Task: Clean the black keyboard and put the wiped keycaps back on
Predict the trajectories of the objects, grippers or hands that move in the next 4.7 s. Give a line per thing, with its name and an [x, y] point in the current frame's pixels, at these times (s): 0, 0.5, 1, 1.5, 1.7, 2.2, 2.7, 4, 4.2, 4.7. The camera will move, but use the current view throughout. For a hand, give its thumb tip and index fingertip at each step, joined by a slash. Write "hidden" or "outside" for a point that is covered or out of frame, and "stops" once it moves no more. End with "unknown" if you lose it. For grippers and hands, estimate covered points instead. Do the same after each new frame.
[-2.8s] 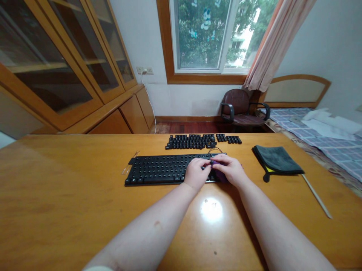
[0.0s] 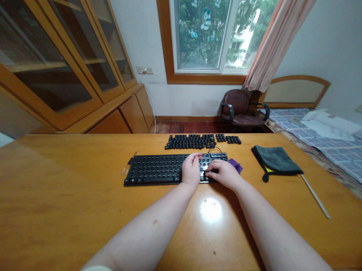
black keyboard: [177, 169] [177, 169] [177, 169] [177, 169] [185, 169] [202, 169] stops
long black keycap: [210, 146] [210, 146] [210, 146] [210, 146] [210, 146] [210, 146] [210, 146] [213, 151] [218, 163] [217, 167]
left hand: [196, 157]/[201, 155] [196, 158]/[201, 156] [197, 158]/[202, 156] [201, 161]/[207, 159] [198, 160]/[204, 157] [202, 161]/[207, 159] [212, 171]/[211, 164] [211, 168]/[212, 160] [214, 169]/[217, 163] [214, 171]/[216, 172]
right hand: [207, 174]/[206, 173] [207, 171]/[206, 173] [208, 172]/[205, 168] [206, 181]/[204, 172] [214, 179]/[212, 171] [231, 180]/[229, 171] [235, 161]/[235, 160] [214, 153]/[214, 151] [220, 166]/[220, 163] [219, 170]/[217, 167]

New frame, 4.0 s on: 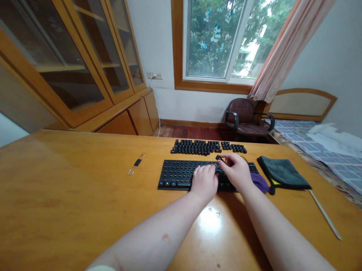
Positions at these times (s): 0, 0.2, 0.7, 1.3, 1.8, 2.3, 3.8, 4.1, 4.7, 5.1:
purple cloth: [259, 182] [259, 182] [259, 182] [259, 182] [267, 179] [270, 188] [263, 187] [265, 187] [237, 174] [239, 176]
long black keycap: [219, 158] [224, 171] [224, 175] [221, 173] [221, 172] [220, 174] [221, 174] [221, 174] [218, 170] [218, 170]
left hand: [216, 175]/[217, 167] [220, 177]/[223, 171] [220, 179]/[222, 180] [219, 175]/[219, 174] [218, 174]/[221, 172] [221, 178]/[224, 177] [217, 177]/[222, 176] [217, 176]/[221, 175] [217, 173]/[218, 172] [217, 173]/[218, 173]
right hand: [220, 161]/[221, 159] [226, 174]/[227, 172] [225, 179]/[223, 175] [233, 178]/[226, 174] [239, 170]/[233, 166] [230, 171]/[230, 170] [220, 178]/[223, 169] [221, 178]/[221, 171] [224, 174]/[225, 163] [225, 173]/[225, 162]

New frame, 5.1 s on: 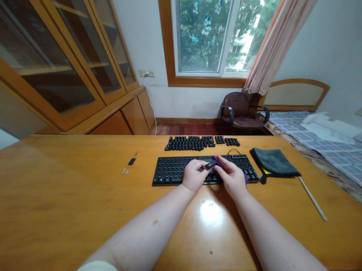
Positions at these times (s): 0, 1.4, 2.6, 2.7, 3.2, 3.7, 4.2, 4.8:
purple cloth: [223, 167] [222, 171] [218, 175] [218, 175] [217, 175] [222, 180] [219, 183] [222, 181]
long black keycap: [210, 164] [209, 164] [210, 169] [211, 169] [209, 169] [212, 167] [211, 171] [211, 173]
left hand: [209, 167]/[210, 167] [207, 168]/[210, 165] [210, 170]/[213, 170] [209, 170]/[213, 170] [209, 170]/[213, 170] [211, 169]/[212, 169] [208, 173]/[211, 175] [211, 173]/[215, 174]
right hand: [217, 166]/[217, 156] [217, 167]/[215, 159] [214, 168]/[212, 163] [215, 167]/[213, 163] [214, 168]/[212, 162] [219, 163]/[213, 160] [214, 167]/[215, 171] [220, 164]/[221, 167]

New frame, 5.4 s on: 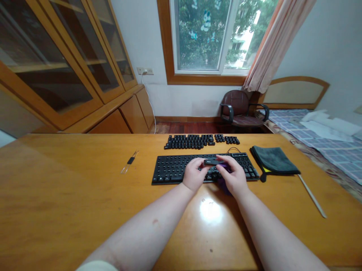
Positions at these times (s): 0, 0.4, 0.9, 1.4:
purple cloth: [225, 181] [234, 187] [236, 189] [236, 189]
long black keycap: [211, 162] [215, 161] [216, 169] [216, 171]
right hand: [220, 166]/[218, 158] [222, 163]/[218, 160] [220, 169]/[216, 168] [220, 172]/[217, 170]

